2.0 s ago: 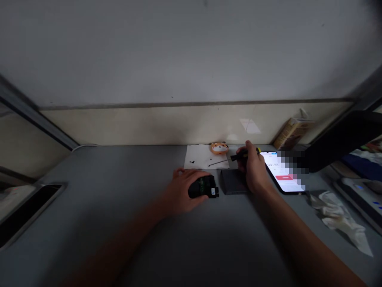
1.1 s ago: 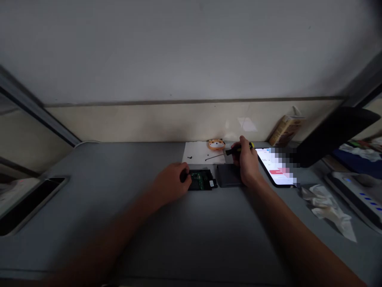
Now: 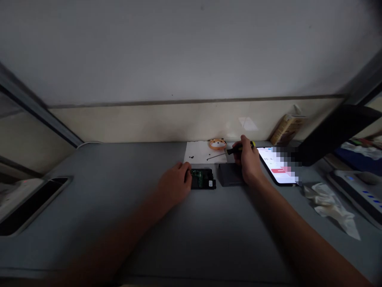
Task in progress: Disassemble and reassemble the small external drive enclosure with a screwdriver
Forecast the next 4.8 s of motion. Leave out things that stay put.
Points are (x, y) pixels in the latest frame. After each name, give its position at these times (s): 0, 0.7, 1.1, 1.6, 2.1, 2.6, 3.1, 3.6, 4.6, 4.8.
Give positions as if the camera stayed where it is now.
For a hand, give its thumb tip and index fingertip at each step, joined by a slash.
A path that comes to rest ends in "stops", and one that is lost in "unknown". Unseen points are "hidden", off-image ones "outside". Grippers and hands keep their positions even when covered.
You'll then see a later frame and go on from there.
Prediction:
left hand: (187, 172)/(190, 170) (204, 185)/(209, 168) (203, 187)/(208, 169) (204, 187)/(209, 171) (206, 188)/(208, 173) (206, 188)/(207, 172) (205, 186)/(206, 169) (205, 186)/(206, 171) (188, 171)/(193, 167) (189, 170)/(194, 166)

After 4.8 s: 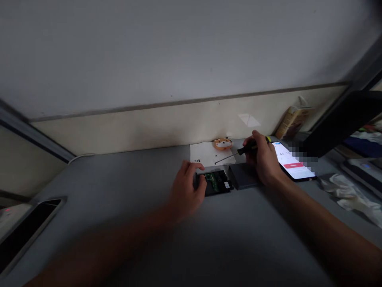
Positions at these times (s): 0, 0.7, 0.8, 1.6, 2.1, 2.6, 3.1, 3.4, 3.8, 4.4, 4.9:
black and yellow screwdriver: (245, 148) (243, 155) (240, 155) (239, 155) (237, 157) (236, 157) (235, 155) (236, 155) (235, 159) (240, 155) (239, 155)
left hand: (199, 175)/(204, 170) (209, 176)/(211, 178) (211, 177)/(212, 179) (220, 192)/(221, 170) (218, 190)/(221, 171) (217, 190)/(220, 176) (218, 190)/(218, 184) (218, 190)/(219, 183) stops
right hand: (252, 126)/(245, 146) (242, 131)/(238, 149) (241, 134)/(238, 149) (236, 141)/(234, 153) (234, 143)/(232, 153) (231, 144)/(231, 153) (230, 145)/(229, 151) (230, 143)/(236, 153) (229, 149)/(231, 154) (230, 143)/(233, 147) (241, 133)/(244, 149)

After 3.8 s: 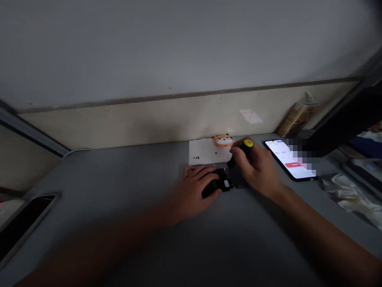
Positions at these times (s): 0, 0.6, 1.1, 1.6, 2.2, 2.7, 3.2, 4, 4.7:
black and yellow screwdriver: (236, 158) (242, 154) (241, 154) (241, 154) (241, 156) (248, 149) (249, 154) (244, 152) (250, 154)
right hand: (230, 148)/(232, 153) (232, 141)/(234, 145) (245, 131)/(246, 147) (245, 132)/(247, 145) (248, 131)/(243, 146) (264, 118)/(243, 139) (245, 127)/(251, 142) (251, 125)/(248, 137) (248, 126)/(251, 144)

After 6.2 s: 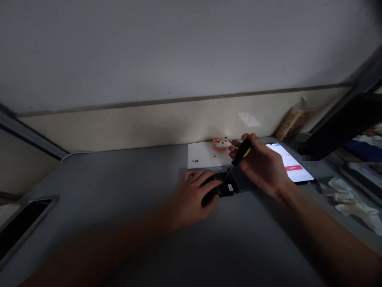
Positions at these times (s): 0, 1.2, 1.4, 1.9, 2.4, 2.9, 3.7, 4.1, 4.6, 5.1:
black and yellow screwdriver: (241, 154) (246, 157) (248, 155) (251, 153) (250, 152) (250, 154) (242, 155) stops
right hand: (250, 132)/(246, 139) (249, 133)/(250, 145) (254, 127)/(248, 146) (251, 129)/(248, 147) (254, 127)/(249, 146) (251, 127)/(249, 147) (251, 129)/(246, 143) (254, 127)/(244, 138) (255, 127)/(240, 139) (252, 127)/(240, 140)

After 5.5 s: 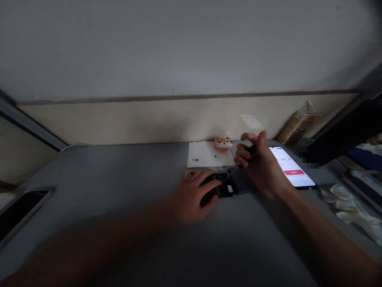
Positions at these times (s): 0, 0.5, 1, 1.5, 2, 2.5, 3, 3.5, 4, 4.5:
black and yellow screwdriver: (247, 155) (247, 155) (244, 158) (243, 146) (239, 149) (237, 152) (238, 152) (237, 153) (236, 153) (234, 156)
tiny black screw: (215, 156) (215, 156) (215, 156) (215, 156) (206, 161) (204, 167) (205, 167) (205, 168) (205, 171) hidden
left hand: (214, 195)/(222, 185) (214, 194)/(221, 184) (215, 194)/(222, 184) (215, 193)/(222, 184) (201, 169)/(202, 164) (198, 169)/(202, 169) (199, 172)/(203, 172) (198, 172)/(202, 173) (197, 174)/(202, 173) (194, 172)/(202, 173)
right hand: (252, 129)/(247, 144) (257, 128)/(246, 145) (251, 135)/(245, 149) (250, 135)/(246, 143) (253, 132)/(242, 145) (249, 134)/(239, 149) (250, 134)/(240, 148) (249, 134)/(240, 149) (247, 134)/(239, 149) (238, 137)/(235, 153)

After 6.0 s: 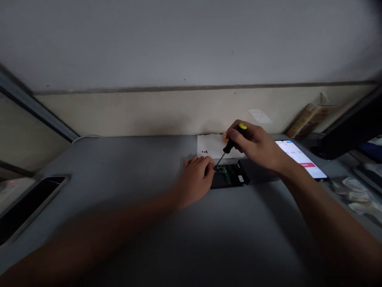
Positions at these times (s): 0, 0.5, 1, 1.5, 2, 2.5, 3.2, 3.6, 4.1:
right hand: (226, 129)/(228, 142) (229, 119)/(233, 134) (240, 116)/(229, 130) (243, 114)/(238, 127) (247, 112)/(239, 132) (248, 113)/(240, 131) (246, 112)/(233, 128) (247, 110)/(237, 131) (241, 115)/(243, 133)

